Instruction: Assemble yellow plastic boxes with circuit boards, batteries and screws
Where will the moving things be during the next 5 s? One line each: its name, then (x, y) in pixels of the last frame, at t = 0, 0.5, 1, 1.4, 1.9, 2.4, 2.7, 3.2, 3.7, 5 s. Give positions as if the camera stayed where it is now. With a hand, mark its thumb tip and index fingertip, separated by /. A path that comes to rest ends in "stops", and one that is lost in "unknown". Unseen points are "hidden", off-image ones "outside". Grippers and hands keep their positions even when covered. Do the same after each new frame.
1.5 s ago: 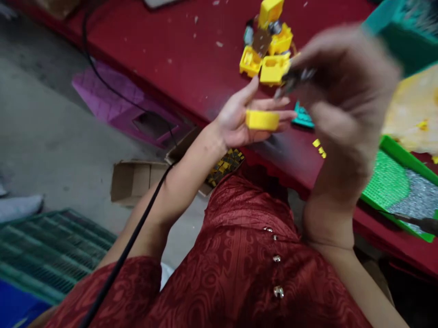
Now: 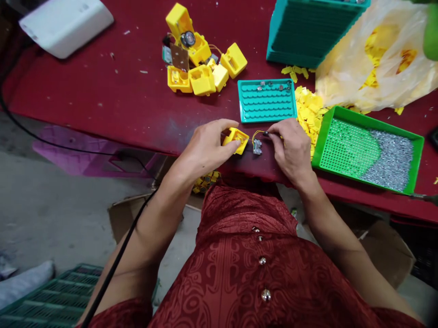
yellow plastic box: (237, 140) (243, 148) (242, 150) (241, 145) (244, 148) (242, 146) (238, 147) (240, 158) (234, 157) (243, 171)
small circuit board with wired speaker: (257, 147) (260, 154) (256, 129) (246, 122) (256, 128) (258, 132) (255, 133) (260, 144) (247, 152) (245, 182)
left hand: (237, 143)/(239, 127) (245, 139)/(246, 140) (231, 139)/(250, 142) (231, 141)/(248, 134) (245, 145)/(254, 138) (256, 143)/(255, 137) (258, 148)/(254, 138) (260, 159)/(257, 151) (244, 163)/(247, 147) (251, 176)/(258, 161)
right hand: (271, 133)/(265, 136) (267, 158)/(263, 151) (268, 117)/(261, 114) (260, 142)/(258, 138) (254, 149)/(248, 148) (260, 152)/(247, 152) (275, 145)/(268, 132) (267, 141)/(259, 149) (255, 156)/(250, 155) (250, 183)/(244, 184)

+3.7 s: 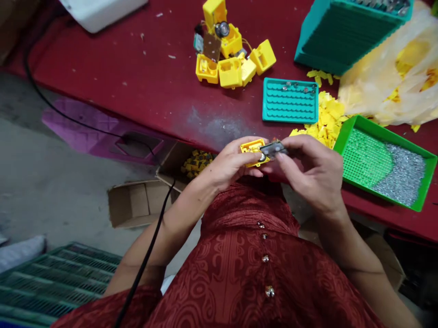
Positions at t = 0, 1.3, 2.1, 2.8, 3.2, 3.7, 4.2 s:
yellow plastic box: (255, 152) (264, 167) (264, 162) (273, 165) (277, 164) (275, 168) (274, 169)
small circuit board with wired speaker: (272, 149) (266, 177) (263, 163) (273, 166) (277, 164) (275, 169) (274, 170)
left hand: (266, 159)/(267, 144) (273, 172)/(279, 158) (275, 172)/(278, 151) (282, 167)/(287, 156) (285, 163)/(285, 148) (283, 166)/(286, 152) (279, 166)/(285, 154)
right hand: (279, 153)/(275, 151) (272, 179)/(267, 179) (276, 164)/(269, 166) (287, 158)/(282, 165) (288, 157)/(287, 158) (286, 162)/(284, 165) (283, 165)/(283, 170)

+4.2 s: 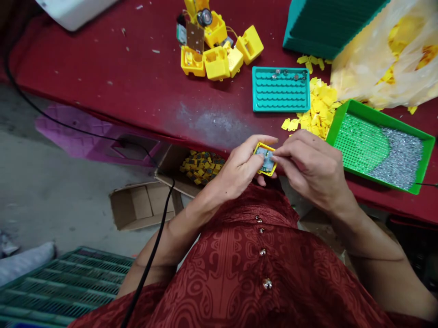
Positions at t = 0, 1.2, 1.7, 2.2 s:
yellow plastic box: (266, 159) (297, 149) (300, 148) (305, 149)
small circuit board with wired speaker: (266, 160) (297, 149) (300, 148) (305, 149)
left hand: (270, 156)/(277, 144) (304, 148)/(303, 139) (315, 146)/(306, 137) (318, 146)/(309, 139)

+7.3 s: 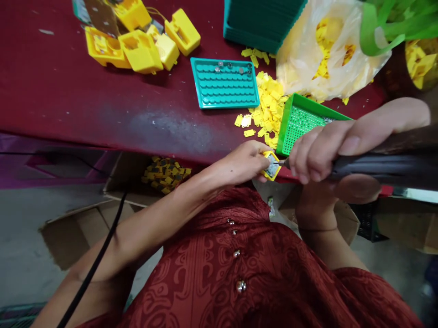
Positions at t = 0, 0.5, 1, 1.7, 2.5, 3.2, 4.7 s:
yellow plastic box: hidden (252, 149) (213, 140) (196, 126) (184, 124) (196, 126) (187, 125)
small circuit board with wired speaker: hidden (252, 149) (207, 136) hidden hidden hidden hidden
grey electric screwdriver: (373, 168) (411, 144) (349, 146) stops

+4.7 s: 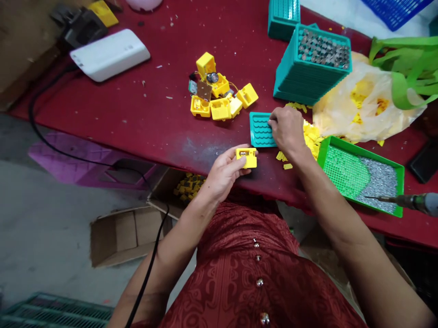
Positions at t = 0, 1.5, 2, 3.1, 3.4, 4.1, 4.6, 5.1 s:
yellow plastic box: (246, 158) (256, 162) (262, 164) (267, 171) (258, 164) (266, 166) (269, 168) (270, 169)
left hand: (253, 157)/(250, 147) (262, 165)/(259, 151) (268, 165)/(267, 155) (273, 174)/(275, 165) (265, 166)/(266, 158) (273, 170)/(267, 152) (274, 176)/(273, 156) (279, 169)/(276, 158)
right hand: (271, 120)/(268, 122) (273, 147)/(279, 151) (293, 164)/(288, 165) (275, 167)/(272, 167) (293, 158)/(290, 160) (282, 164)/(277, 165) (276, 166)/(276, 167) (276, 166)/(274, 167)

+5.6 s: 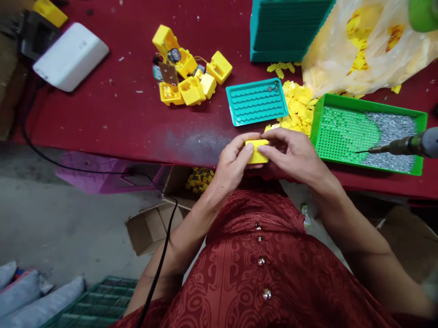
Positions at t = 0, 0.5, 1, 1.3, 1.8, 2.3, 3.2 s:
yellow plastic box: (257, 151) (276, 155) (319, 167) (325, 155) (316, 150) (296, 141) (299, 152)
grey electric screwdriver: (417, 144) (417, 144) outside outside outside outside outside
yellow battery cover: (257, 146) (277, 151) (322, 163) (327, 153) (317, 146) (296, 136) (300, 148)
left hand: (256, 144)/(259, 137) (289, 165)/(278, 145) (314, 171)/(333, 163) (320, 161)/(339, 152) (320, 159)/(323, 140) (304, 149)/(298, 130) (313, 151)/(299, 142)
right hand: (257, 147)/(257, 142) (275, 158)/(278, 154) outside outside outside outside outside

